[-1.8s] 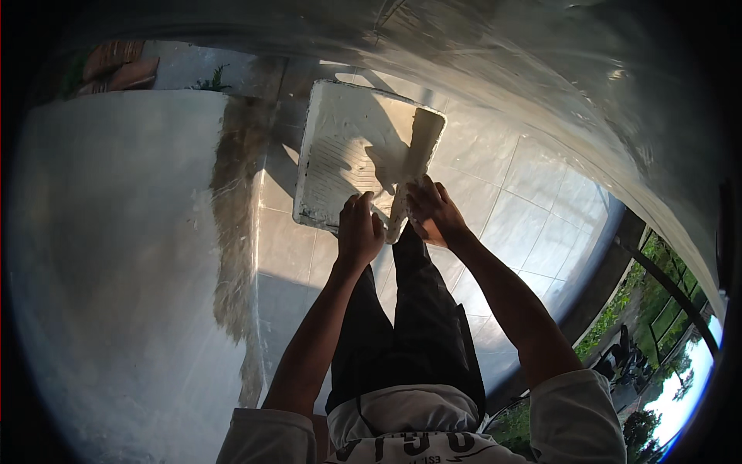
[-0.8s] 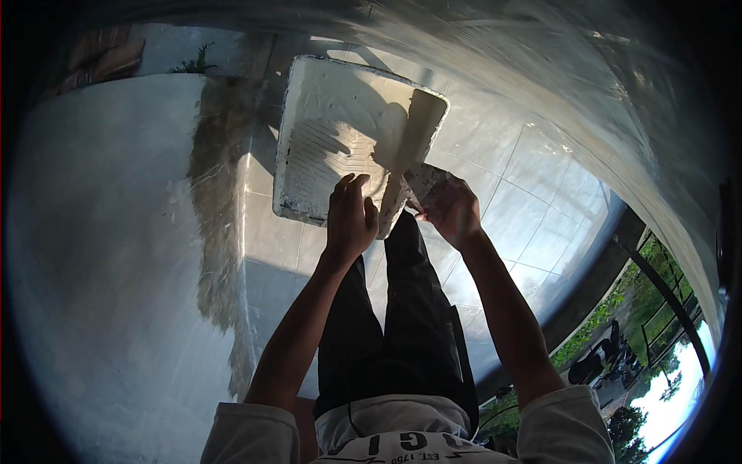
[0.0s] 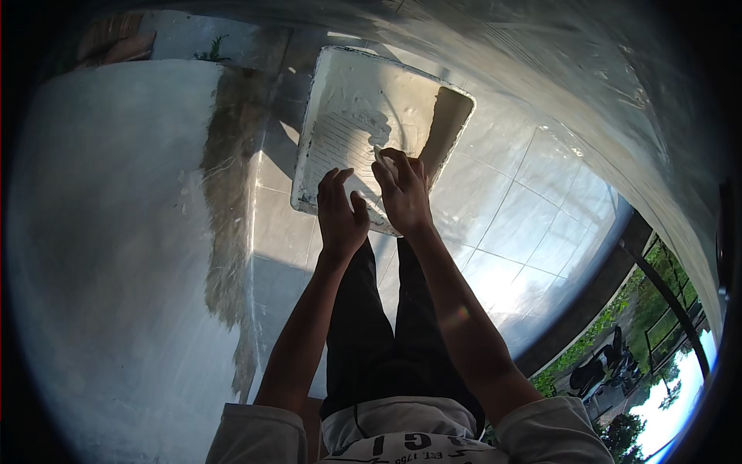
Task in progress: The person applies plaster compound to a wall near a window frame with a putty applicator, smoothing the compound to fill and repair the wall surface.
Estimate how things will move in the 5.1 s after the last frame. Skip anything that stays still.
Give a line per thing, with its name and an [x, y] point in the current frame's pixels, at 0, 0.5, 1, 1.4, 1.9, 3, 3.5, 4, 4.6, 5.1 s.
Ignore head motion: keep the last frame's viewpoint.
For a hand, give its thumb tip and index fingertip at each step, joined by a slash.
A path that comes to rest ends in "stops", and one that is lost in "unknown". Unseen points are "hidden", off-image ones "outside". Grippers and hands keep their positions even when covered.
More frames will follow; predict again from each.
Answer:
plaster-covered red putty applicator: [388, 164] [364, 153] [372, 142] [366, 140] [355, 174] [395, 173] [393, 161] [351, 249] [145, 416] outside
left hand: [354, 195]/[348, 171] [331, 198]/[327, 174] [331, 202]/[326, 178] [329, 202]/[323, 179] [306, 209]/[298, 187] [264, 366]/[237, 362] [262, 394]/[241, 390] [256, 394]/[237, 389] [195, 430]/[181, 431] outside
right hand: [377, 167]/[385, 154] [348, 159]/[365, 145] [349, 152]/[368, 140] [344, 156]/[362, 144] [340, 192]/[354, 173] [433, 136]/[371, 143] [448, 135]/[377, 129] [425, 252]/[333, 215] [128, 417]/[132, 417] outside

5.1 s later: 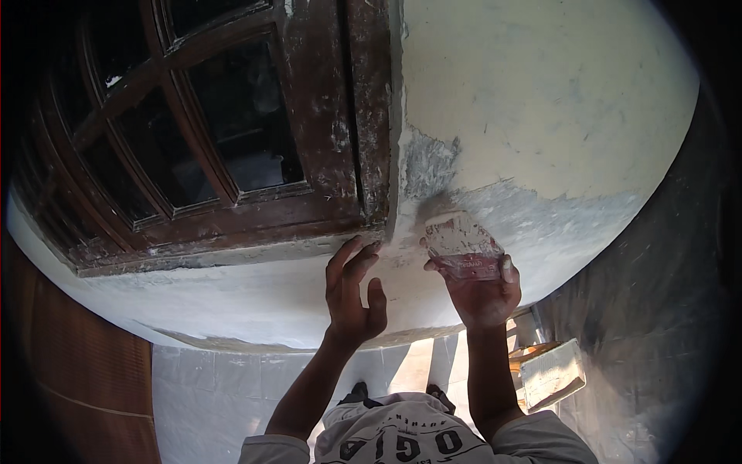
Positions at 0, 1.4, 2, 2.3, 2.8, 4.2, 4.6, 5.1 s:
plaster-covered red putty applicator: [463, 247] [431, 190] [417, 208] [422, 216] [427, 191] [409, 217] [402, 212] [430, 188]
left hand: [376, 278]/[372, 256] [373, 262]/[379, 250] [374, 261]/[375, 246] [364, 261]/[366, 249] [361, 267]/[354, 250] [351, 271]/[342, 251] stops
right hand: [514, 258]/[462, 227] [390, 218]/[427, 170] [379, 230]/[412, 185] [388, 236]/[415, 197] [382, 218]/[418, 180] [374, 234]/[405, 201] [364, 227]/[396, 194] [385, 212]/[419, 180]

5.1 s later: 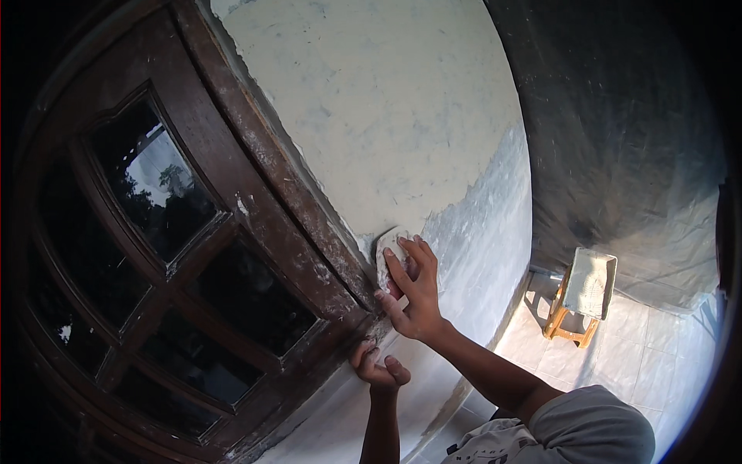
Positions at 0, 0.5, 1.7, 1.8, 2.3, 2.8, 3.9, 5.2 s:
plaster-covered red putty applicator: [394, 261] [395, 278] [393, 303] [399, 267] [393, 303] [391, 302] [389, 297] [484, 293]
left hand: [389, 356]/[371, 348] [389, 357]/[372, 349] [382, 359]/[364, 350] [381, 358]/[364, 350] [382, 359]/[364, 350] [362, 368]/[343, 355] [360, 368]/[341, 356] [460, 324]/[436, 316]
right hand: [381, 299]/[384, 262] [383, 310]/[388, 273] [381, 323]/[388, 286] [384, 305]/[392, 266] [380, 328]/[383, 292] [377, 332]/[381, 296] [377, 332]/[378, 297] [475, 324]/[481, 282]

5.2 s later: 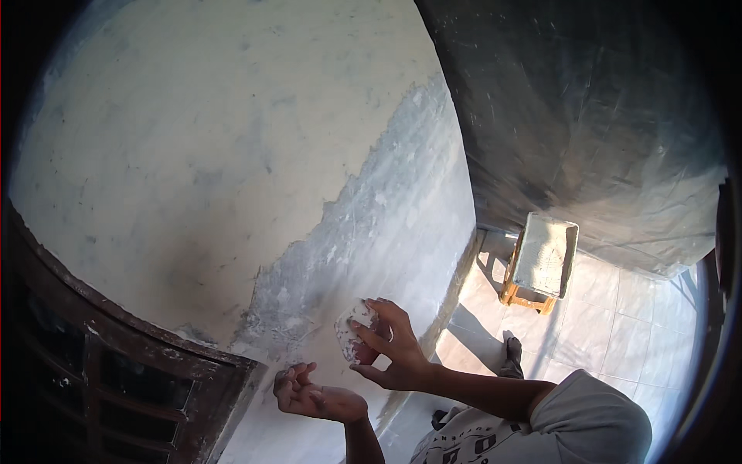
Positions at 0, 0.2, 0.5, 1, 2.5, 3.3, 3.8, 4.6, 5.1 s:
plaster-covered red putty applicator: [361, 334] [461, 265] [524, 269] [540, 283] [391, 303] [233, 359] [221, 368] [198, 356] [206, 337]
left hand: [312, 391]/[291, 377] [420, 289]/[402, 275] [504, 276]/[497, 257] [521, 295]/[519, 279] [351, 339]/[327, 342] [246, 410]/[231, 402] [239, 416]/[224, 411] [260, 402]/[229, 399] [267, 388]/[237, 381]
right hand: [355, 367]/[350, 329] [447, 299]/[459, 254] [515, 281]/[524, 262] [533, 296]/[536, 282] [418, 281]/[385, 303] [234, 387]/[223, 351] [214, 385]/[215, 354] [185, 371]/[201, 338] [184, 358]/[205, 325]

